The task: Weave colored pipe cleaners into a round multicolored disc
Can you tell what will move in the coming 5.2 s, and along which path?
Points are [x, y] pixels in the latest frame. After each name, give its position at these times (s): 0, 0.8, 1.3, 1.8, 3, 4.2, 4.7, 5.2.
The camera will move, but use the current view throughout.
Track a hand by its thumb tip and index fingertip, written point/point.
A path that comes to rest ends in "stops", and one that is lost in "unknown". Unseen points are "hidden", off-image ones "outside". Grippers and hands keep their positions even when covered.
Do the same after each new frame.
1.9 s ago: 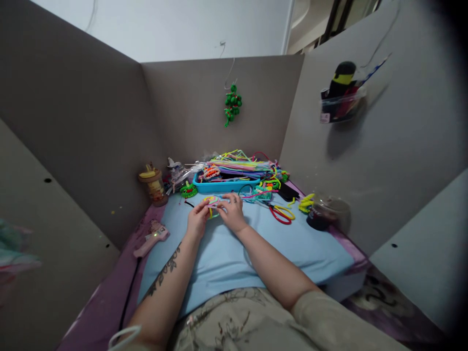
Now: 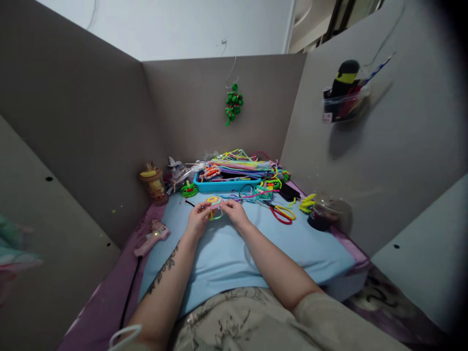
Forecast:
multicolored woven pipe cleaner disc: [214, 203] [220, 192] [216, 194] [215, 196] [216, 201] stops
right hand: [221, 205]/[221, 207] [229, 199]/[227, 201] [225, 202]/[224, 204] stops

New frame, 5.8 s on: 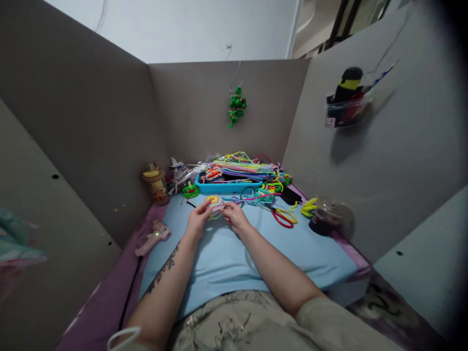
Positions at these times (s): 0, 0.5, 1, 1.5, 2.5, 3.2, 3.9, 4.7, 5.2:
right hand: [221, 210]/[223, 207] [222, 210]/[223, 205] [221, 213]/[224, 207] [214, 219]/[212, 212] [211, 225]/[209, 224] [221, 208]/[222, 206] [222, 208]/[219, 209] [221, 207]/[220, 209] [221, 208]/[222, 205]

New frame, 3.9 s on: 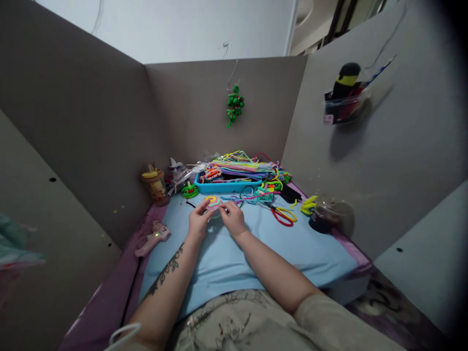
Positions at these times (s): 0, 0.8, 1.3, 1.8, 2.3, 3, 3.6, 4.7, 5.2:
left hand: [215, 210]/[210, 200] [217, 211]/[211, 201] [211, 207]/[207, 199] [208, 205]/[206, 201] [206, 205]/[205, 200] [214, 209]/[212, 201] stops

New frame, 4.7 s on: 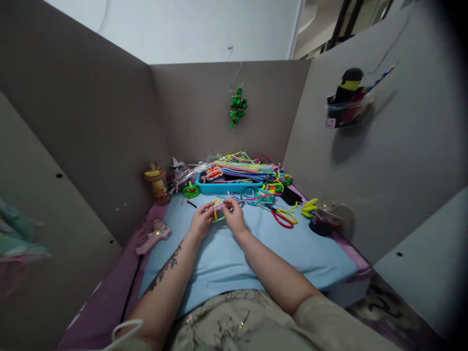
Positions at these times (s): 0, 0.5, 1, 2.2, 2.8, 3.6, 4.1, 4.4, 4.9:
right hand: [224, 207]/[224, 202] [225, 207]/[226, 203] [223, 205]/[225, 212] [224, 204]/[225, 209] [220, 207]/[220, 209] [222, 208]/[222, 206] [225, 203]/[228, 203] stops

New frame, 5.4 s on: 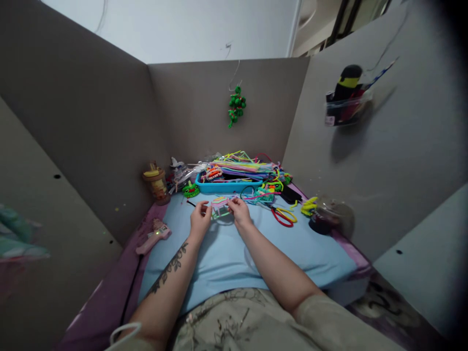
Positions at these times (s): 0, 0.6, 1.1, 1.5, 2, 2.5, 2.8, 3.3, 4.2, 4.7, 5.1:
left hand: [213, 208]/[209, 202] [216, 208]/[213, 202] [216, 207]/[214, 202] [217, 208]/[214, 199] [215, 207]/[214, 201] [215, 207]/[215, 200] [215, 207]/[212, 200] [215, 207]/[214, 202] [217, 209]/[218, 212] stops

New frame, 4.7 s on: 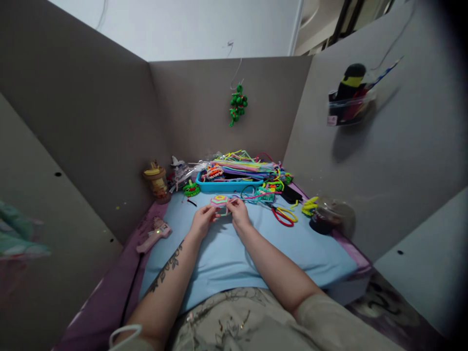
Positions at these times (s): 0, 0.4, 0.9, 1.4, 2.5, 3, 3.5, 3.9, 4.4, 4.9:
left hand: [218, 207]/[218, 209] [215, 206]/[216, 210] [218, 208]/[215, 202] stops
right hand: [227, 202]/[231, 203] [224, 204]/[228, 204] [225, 203]/[230, 203] [224, 204]/[233, 199] [222, 204]/[221, 207] [223, 204]/[224, 210] [222, 205]/[225, 213] [224, 205]/[224, 205] [221, 210]/[215, 209] [223, 207]/[222, 207]

